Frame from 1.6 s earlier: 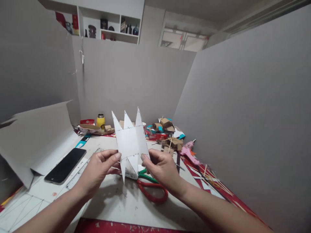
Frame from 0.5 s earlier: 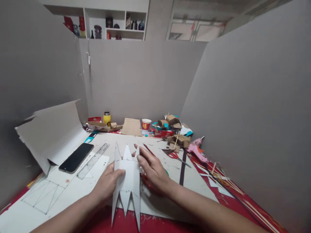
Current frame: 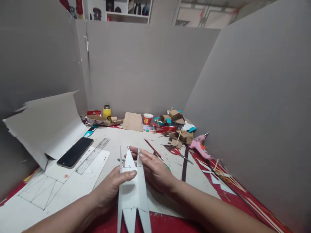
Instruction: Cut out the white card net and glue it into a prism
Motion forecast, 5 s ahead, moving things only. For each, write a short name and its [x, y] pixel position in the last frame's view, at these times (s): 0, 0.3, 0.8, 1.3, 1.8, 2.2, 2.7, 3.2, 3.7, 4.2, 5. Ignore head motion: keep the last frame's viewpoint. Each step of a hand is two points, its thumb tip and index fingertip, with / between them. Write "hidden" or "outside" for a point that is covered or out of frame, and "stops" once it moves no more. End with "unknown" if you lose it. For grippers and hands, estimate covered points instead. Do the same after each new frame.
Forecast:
white card net with pointed flaps: [132, 188] [131, 190] [130, 191] [130, 199] [134, 195] [134, 197] [135, 200] [133, 189] [133, 191] [132, 192] [129, 185]
left hand: [137, 172]/[140, 168] [141, 178]/[142, 178] [126, 160]/[146, 184] [138, 169]/[148, 195] [140, 175]/[145, 176] [135, 173]/[143, 174] [135, 173]/[139, 184] [131, 166]/[139, 169] [133, 169]/[139, 165] [135, 174]/[139, 171] [133, 167]/[133, 161]
right hand: [138, 155]/[130, 149] [136, 159]/[130, 155] [136, 158]/[132, 153] [135, 168]/[134, 163] [139, 165]/[137, 164] [139, 173]/[139, 175] [138, 173]/[139, 178] [143, 153]/[142, 135] [139, 166]/[136, 162] [139, 172]/[136, 174] [143, 170]/[145, 174]

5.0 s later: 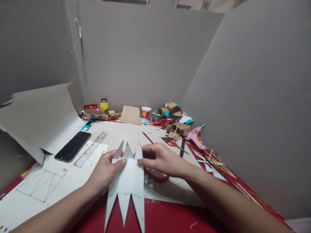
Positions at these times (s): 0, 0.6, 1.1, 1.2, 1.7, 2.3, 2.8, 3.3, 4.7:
white card net with pointed flaps: [127, 177] [128, 179] [127, 179] [127, 178] [128, 180] [129, 180] [131, 182] [131, 183] [131, 189]
left hand: [131, 160]/[132, 153] [130, 163]/[132, 158] [124, 152]/[134, 156] [124, 152]/[134, 155] [124, 151]/[133, 160] [126, 151]/[135, 157] [127, 156]/[132, 152] [130, 155]/[137, 161] [130, 159]/[138, 164]
right hand: [141, 162]/[143, 166] [139, 163]/[138, 169] [133, 155]/[136, 164] [133, 155]/[134, 164] [132, 154]/[125, 156] [130, 153]/[126, 156] [132, 153]/[132, 160] [131, 153]/[132, 161] [130, 154]/[122, 152]

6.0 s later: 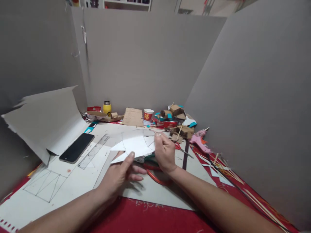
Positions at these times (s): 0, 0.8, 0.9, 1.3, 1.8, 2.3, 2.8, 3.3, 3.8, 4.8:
white card net with pointed flaps: [135, 144] [131, 179] [132, 181] [133, 178] [134, 184] [133, 183] [135, 184] [136, 189] [137, 191] [133, 182]
left hand: [136, 153]/[137, 153] [131, 163]/[135, 167] [132, 164]/[134, 168] [131, 159]/[131, 162] [130, 161]/[136, 152] [131, 159]/[138, 154] [132, 158]/[138, 150] [134, 161]/[141, 155] [135, 162]/[137, 150] [131, 162]/[136, 159]
right hand: [157, 134]/[159, 146] [133, 154]/[131, 162] [133, 156]/[131, 164] [134, 157]/[133, 161] [134, 159]/[133, 164] [135, 158]/[137, 164] [135, 158]/[138, 165] [135, 160]/[139, 165] [135, 161]/[138, 167] [136, 164]/[134, 168]

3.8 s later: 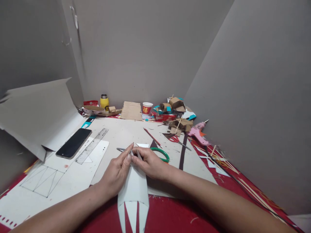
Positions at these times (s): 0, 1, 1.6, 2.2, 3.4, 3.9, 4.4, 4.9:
white card net with pointed flaps: [134, 184] [130, 176] [131, 175] [132, 180] [131, 184] [131, 186] [129, 189] [131, 189]
left hand: [132, 157]/[134, 145] [128, 157]/[133, 153] [128, 156]/[134, 150] [132, 159]/[138, 153] [129, 151]/[140, 155] [131, 153]/[141, 157] [130, 152]/[140, 154] [132, 152]/[138, 153]
right hand: [132, 156]/[135, 162] [133, 158]/[131, 162] [131, 155]/[125, 153] [130, 154]/[125, 157] [128, 153]/[120, 155] [128, 154]/[121, 155] [129, 153]/[123, 159] [130, 150]/[124, 158]

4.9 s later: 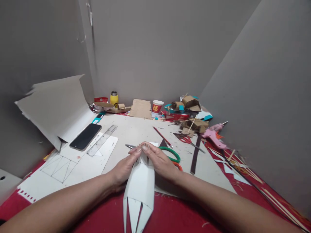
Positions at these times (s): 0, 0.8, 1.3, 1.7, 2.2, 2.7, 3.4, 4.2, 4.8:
white card net with pointed flaps: [141, 183] [141, 187] [147, 192] [148, 190] [148, 195] [139, 179] [139, 186] [135, 180] [129, 174]
left hand: [142, 148]/[148, 149] [145, 151]/[149, 151] [145, 153]/[144, 159] [144, 153]/[150, 158] [146, 156]/[153, 157] unknown
right hand: [141, 145]/[135, 153] [140, 147]/[138, 156] [140, 148]/[137, 158] [142, 146]/[136, 156] [140, 148]/[133, 156] [146, 141]/[135, 141] [140, 151]/[138, 153] [143, 149]/[140, 153] [139, 156]/[138, 150]

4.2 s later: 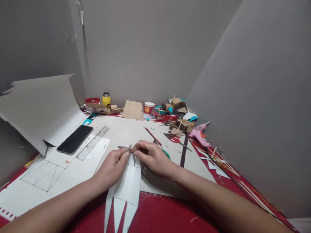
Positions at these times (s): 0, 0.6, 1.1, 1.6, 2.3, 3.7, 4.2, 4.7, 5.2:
white card net with pointed flaps: [127, 183] [121, 178] [126, 175] [132, 180] [131, 184] [128, 178] [129, 167] [130, 170] [131, 177]
left hand: [131, 152]/[137, 159] [125, 150]/[132, 152] [123, 142]/[132, 143] [127, 145]/[135, 144] [129, 148]/[135, 149] [110, 132]/[113, 132] [126, 146]/[128, 143] [127, 149]/[132, 146] [131, 152]/[137, 154]
right hand: [135, 151]/[132, 155] [131, 158]/[130, 152] [133, 156]/[126, 157] [132, 156]/[123, 151] [129, 159]/[124, 159] [131, 163]/[119, 152] [134, 150]/[126, 147] [133, 150]/[124, 149] [132, 151]/[128, 156]

